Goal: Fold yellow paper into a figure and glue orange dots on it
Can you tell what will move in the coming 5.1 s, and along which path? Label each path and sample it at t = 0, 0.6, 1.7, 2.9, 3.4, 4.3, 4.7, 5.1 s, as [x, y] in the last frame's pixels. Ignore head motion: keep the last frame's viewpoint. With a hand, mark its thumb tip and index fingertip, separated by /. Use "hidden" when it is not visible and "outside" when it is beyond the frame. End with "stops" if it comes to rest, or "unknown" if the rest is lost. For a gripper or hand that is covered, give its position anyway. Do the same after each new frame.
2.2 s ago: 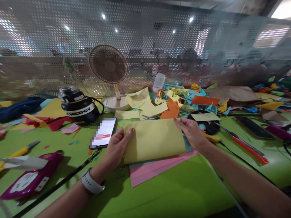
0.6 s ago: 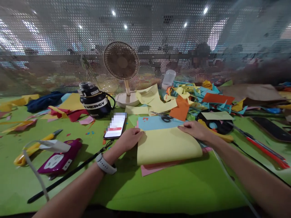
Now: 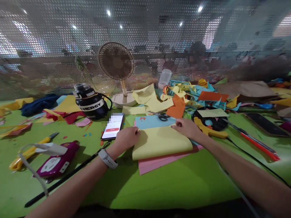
yellow paper sheet: [161, 142] [160, 141] [157, 141] [157, 143] [154, 135] [158, 137] [153, 135] [153, 138]
right hand: [172, 125]/[178, 129] [173, 127]/[172, 127] [159, 142]/[163, 138] [166, 142]/[166, 128] [157, 150]/[162, 147] [174, 149]/[182, 143] [166, 154]/[174, 149] [166, 154]/[174, 150]

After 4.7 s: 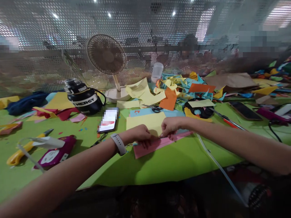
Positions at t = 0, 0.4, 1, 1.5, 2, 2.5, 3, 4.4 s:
yellow paper sheet: [146, 124] [147, 127] [146, 128] [146, 126] [143, 128] [139, 129] stops
red and black utility knife: [231, 123] [231, 123] [231, 123] [231, 123] [231, 123] [245, 109] [183, 132] [179, 133]
left hand: [161, 139]/[150, 145] [146, 143]/[134, 149] [130, 139]/[118, 142] [154, 137]/[153, 124] [153, 142]/[151, 126] [150, 142]/[149, 125] [154, 144]/[154, 126] [155, 145]/[154, 128]
right hand: [158, 140]/[166, 135] [159, 140]/[166, 136] [158, 140]/[166, 135] [157, 112]/[163, 112] [211, 111]/[213, 111] [230, 113]/[235, 111] [185, 137]/[178, 129] [179, 135]/[172, 130]

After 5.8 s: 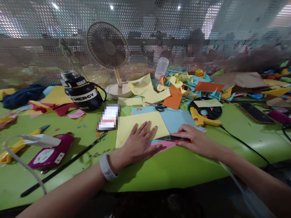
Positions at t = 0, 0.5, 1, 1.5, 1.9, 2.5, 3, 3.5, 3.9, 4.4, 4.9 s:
yellow paper sheet: [142, 128] [142, 128] [151, 126] [152, 126] [152, 126] [151, 127] [151, 126] [151, 126] [151, 126] [153, 126] [150, 131]
red and black utility knife: [175, 139] [173, 139] [183, 137] [176, 137] [175, 138] [168, 141] [164, 142] [159, 144] [153, 145] [150, 158] [236, 124]
left hand: [160, 148]/[157, 128] [160, 147]/[156, 127] [165, 141]/[164, 123] [147, 134]/[147, 121] [147, 134]/[148, 121] [148, 134]/[147, 121] [148, 133]/[147, 120] [149, 134]/[147, 120] [149, 134]/[147, 121] [148, 135]/[147, 120] [143, 141]/[147, 124]
right hand: [176, 142]/[170, 136] [173, 142]/[171, 138] [182, 140]/[179, 137] [174, 139]/[171, 135] [173, 141]/[170, 137] [166, 144]/[163, 139] [162, 145]/[158, 141] [157, 147]/[153, 143] [153, 148]/[149, 144] [156, 159]/[149, 154] [233, 126]/[236, 127]

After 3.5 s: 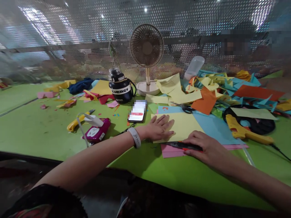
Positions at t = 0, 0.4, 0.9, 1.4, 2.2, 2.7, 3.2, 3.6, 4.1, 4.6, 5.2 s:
yellow paper sheet: [177, 127] [177, 126] [178, 127] [176, 132] [177, 134] [179, 130] [189, 130] [182, 127] [182, 125] [184, 123] [182, 126]
red and black utility knife: [186, 147] [180, 146] [176, 157] outside outside stops
left hand: [174, 134]/[173, 120] [175, 134]/[173, 121] [174, 135]/[173, 120] [168, 139]/[173, 124] [181, 146]/[179, 125] [183, 145]/[190, 143] [184, 137]/[185, 139] [178, 126]/[174, 133] [174, 126]/[169, 130] [177, 126]/[171, 131] [177, 128]/[170, 133]
right hand: [183, 150]/[178, 144] [178, 149]/[174, 144] [183, 160]/[175, 153] outside [194, 154]/[186, 142] [208, 158]/[197, 138] [209, 141]/[209, 147] [198, 141]/[192, 124] [190, 149]/[182, 127] [197, 129]/[195, 115] [200, 128]/[203, 133]

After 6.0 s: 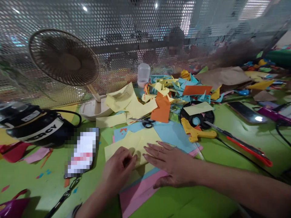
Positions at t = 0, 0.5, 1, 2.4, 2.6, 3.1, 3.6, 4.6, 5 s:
left hand: [136, 156]/[131, 166] [138, 156]/[132, 166] [138, 155]/[132, 165] [151, 169]/[145, 144] stops
right hand: [156, 189]/[143, 157] [156, 192]/[143, 159] [156, 188]/[143, 157] [154, 182]/[143, 156] [154, 182]/[144, 156] [153, 184]/[143, 154] [154, 184]/[144, 154] stops

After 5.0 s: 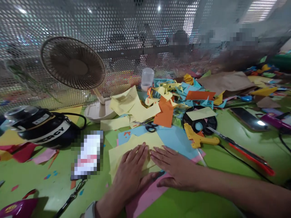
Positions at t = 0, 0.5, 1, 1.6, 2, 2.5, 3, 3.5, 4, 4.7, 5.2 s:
yellow paper sheet: [145, 153] [149, 157] [142, 158] [144, 158] [143, 158] [144, 160] [143, 156] [151, 155] [149, 149] [156, 196] [155, 202]
left hand: [155, 175]/[149, 149] [155, 176]/[150, 150] [183, 184]/[163, 144] [175, 195]/[162, 153] [149, 209]/[145, 164] [144, 208]/[145, 167] [145, 215]/[146, 169] [138, 185]/[133, 150] [138, 142]/[141, 143] [155, 172]/[140, 175] [158, 185]/[141, 182]
right hand: [160, 190]/[150, 158] [172, 196]/[161, 156] [176, 185]/[163, 155] [176, 185]/[164, 156] [176, 188]/[164, 155] [167, 197]/[159, 158] [147, 151]/[146, 137] [147, 144]/[152, 138] [166, 145]/[159, 142] [158, 168]/[163, 165] [159, 180]/[163, 176]

